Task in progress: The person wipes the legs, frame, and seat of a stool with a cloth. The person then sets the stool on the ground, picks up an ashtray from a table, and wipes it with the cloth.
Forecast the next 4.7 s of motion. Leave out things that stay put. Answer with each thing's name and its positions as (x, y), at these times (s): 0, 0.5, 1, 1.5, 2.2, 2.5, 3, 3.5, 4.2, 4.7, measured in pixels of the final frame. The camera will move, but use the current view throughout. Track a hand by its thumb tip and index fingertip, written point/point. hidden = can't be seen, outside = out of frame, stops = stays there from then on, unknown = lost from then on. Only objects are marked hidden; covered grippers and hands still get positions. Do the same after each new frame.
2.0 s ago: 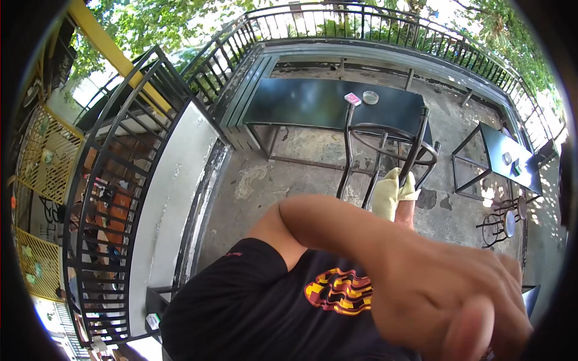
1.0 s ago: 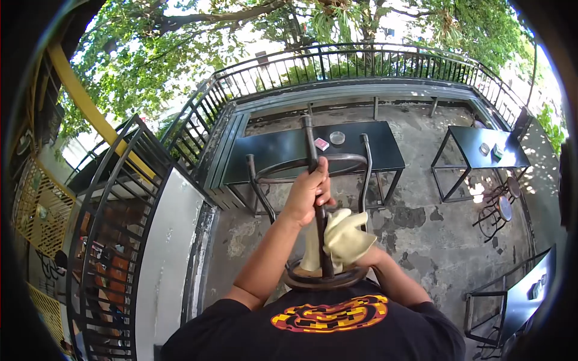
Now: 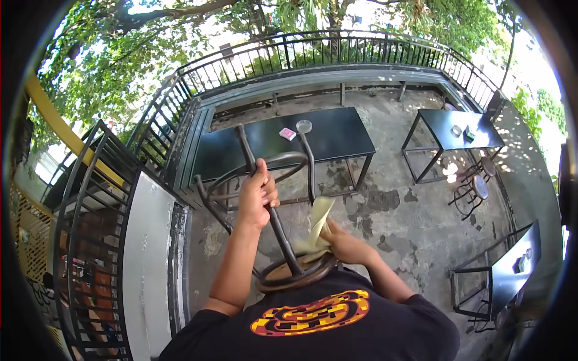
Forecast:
black metal stool with wooden seat: (273, 217) (286, 210) (278, 212) (270, 214) (263, 217) (247, 227) (270, 209) (266, 209) (260, 211) (297, 193)
pale yellow cloth: (316, 227) (320, 204) (352, 209) (342, 243) (317, 188) (322, 227) (317, 228) (303, 227) (327, 226) (333, 242)
left hand: (257, 159)/(264, 182) (276, 155)/(280, 180) unknown
right hand: (331, 243)/(318, 225) (328, 202)/(330, 185) (362, 199)/(357, 188) (348, 244)/(340, 238) (321, 181)/(310, 184) (326, 232)/(318, 232) (318, 227)/(311, 223) (307, 222)/(303, 224) (338, 236)/(327, 223) (348, 238)/(333, 227)

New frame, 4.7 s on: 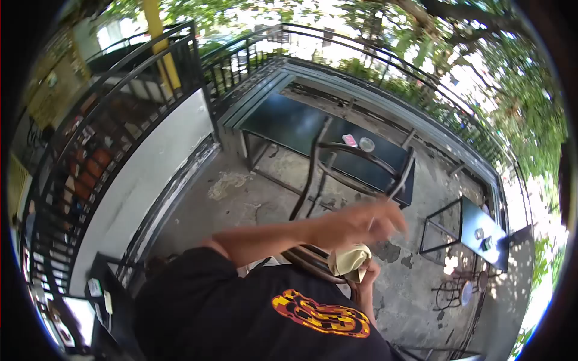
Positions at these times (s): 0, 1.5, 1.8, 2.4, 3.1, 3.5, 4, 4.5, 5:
black metal stool with wooden seat: (348, 200) hidden hidden (341, 207) (335, 206) (348, 210) (346, 206) (320, 197) (303, 185)
pale yellow cloth: (350, 261) hidden hidden (343, 252) (352, 253) (385, 211) (380, 212) (357, 231) (362, 184)

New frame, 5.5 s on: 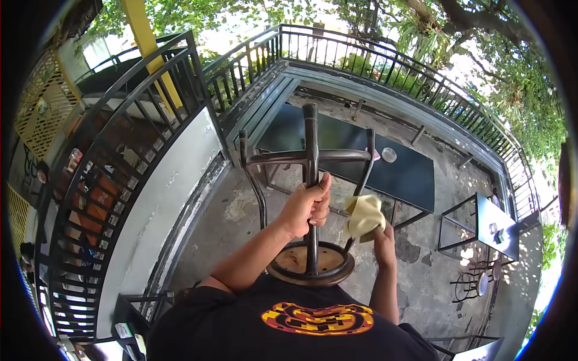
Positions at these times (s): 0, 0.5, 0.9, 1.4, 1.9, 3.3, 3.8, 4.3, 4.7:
black metal stool with wooden seat: (311, 206) (231, 162) (217, 117) (222, 100) (203, 124) (177, 136) (161, 126) (151, 121) (147, 125)
pale yellow cloth: (364, 217) (286, 181) (273, 146) (276, 127) (226, 157) (174, 169) (159, 160) (142, 169) (190, 155)
left hand: (324, 174)/(314, 202) (235, 133)/(231, 157) (217, 96)/(215, 115) (226, 81)/(217, 94) (198, 98)/(192, 106) (175, 115)/(177, 119) (157, 100)/(159, 113) (158, 101)/(158, 117) (156, 103)/(154, 120)
right hand: (370, 227)/(366, 215) (293, 180)/(289, 186) (276, 141)/(272, 142) (279, 119)/(278, 119) (237, 152)/(228, 148) (169, 168)/(177, 161) (152, 161)/(164, 153) (138, 171)/(147, 162) (187, 155)/(195, 148)

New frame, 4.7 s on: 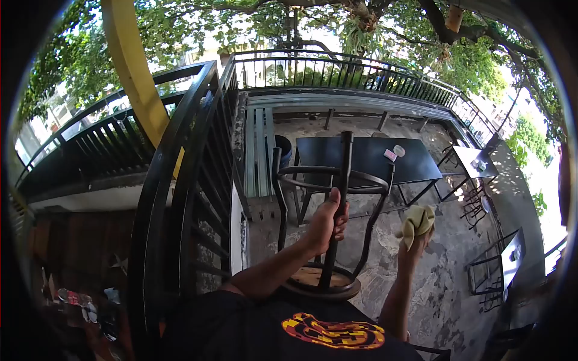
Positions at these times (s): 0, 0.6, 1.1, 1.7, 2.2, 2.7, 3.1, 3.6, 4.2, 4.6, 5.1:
black metal stool with wooden seat: (331, 226) (330, 231) (344, 240) (334, 236) (336, 239) (339, 242) (335, 243) (343, 243) (336, 241) (340, 243) (332, 247)
pale yellow cloth: (416, 224) (360, 254) (404, 215) (363, 263) (356, 280) (407, 235) (370, 257) (415, 240) (365, 287) (389, 238) (361, 278)
left hand: (332, 187)/(345, 212) (334, 187)/(345, 213) (356, 196)/(363, 223) (348, 198)/(352, 225) (348, 203)/(352, 230) (350, 207)/(357, 233) (345, 207)/(354, 230) (350, 208)/(357, 234) (342, 205)/(352, 229) (348, 209)/(356, 234) (345, 207)/(350, 233)
right hand: (404, 227)/(416, 215) (368, 268)/(363, 243) (400, 224)/(413, 214) (371, 277)/(370, 257) (363, 293)/(360, 279) (397, 258)/(409, 239) (365, 277)/(367, 267) (395, 259)/(407, 242) (367, 301)/(366, 290) (377, 257)/(387, 240) (374, 296)/(373, 278)

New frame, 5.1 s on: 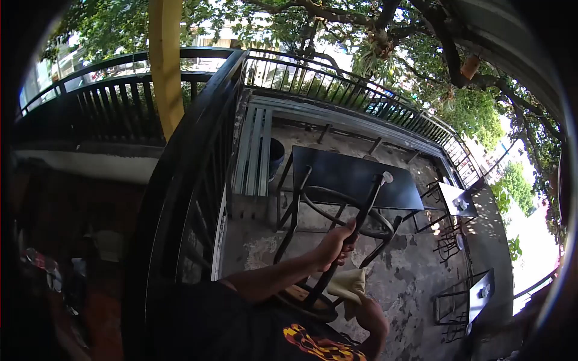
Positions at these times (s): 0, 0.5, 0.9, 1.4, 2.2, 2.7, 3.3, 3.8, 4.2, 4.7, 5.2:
pale yellow cloth: (349, 287) (372, 254) (353, 280) (349, 296) (338, 298) (375, 254) (387, 274) (353, 287) (395, 259) (337, 290) (379, 253)
right hand: (359, 305)/(359, 288) (358, 273)/(372, 253) (350, 302)/(353, 285) (357, 300)/(354, 289) (352, 311)/(348, 297) (360, 270)/(366, 261) (388, 274)/(386, 272) (354, 290)/(350, 287) (382, 263)/(379, 262) (345, 311)/(342, 297) (369, 272)/(377, 253)

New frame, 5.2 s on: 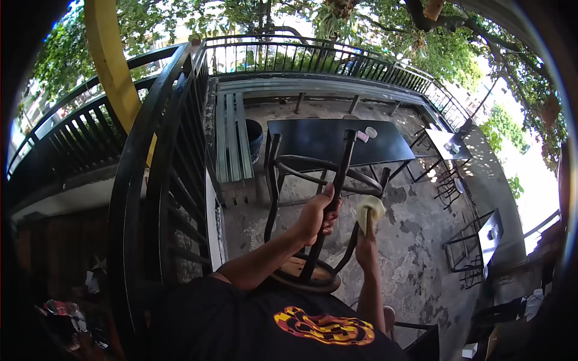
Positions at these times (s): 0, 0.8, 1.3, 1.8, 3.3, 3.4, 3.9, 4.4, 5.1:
black metal stool with wooden seat: (321, 218) (321, 218) (312, 219) (322, 222) (313, 221) (316, 220) (316, 220) (322, 218) (333, 212)
pale yellow cloth: (369, 212) (386, 216) (337, 252) (375, 211) (341, 272) (358, 260) (344, 249) (330, 260) (310, 262)
left hand: (328, 181)/(336, 208) (327, 182)/(334, 208) (318, 183)/(326, 207) (329, 186)/(336, 212) (315, 184)/(325, 206) (318, 185)/(327, 207) (317, 185)/(326, 209) (299, 173)/(313, 197) (326, 180)/(331, 181)
right hand: (363, 233)/(367, 212) (387, 237)/(390, 213) (342, 278)/(335, 263) (366, 234)/(373, 213) (347, 279)/(343, 270) (361, 262)/(357, 255) (357, 249)/(347, 246) (362, 260)/(349, 258) (331, 263)/(322, 258)

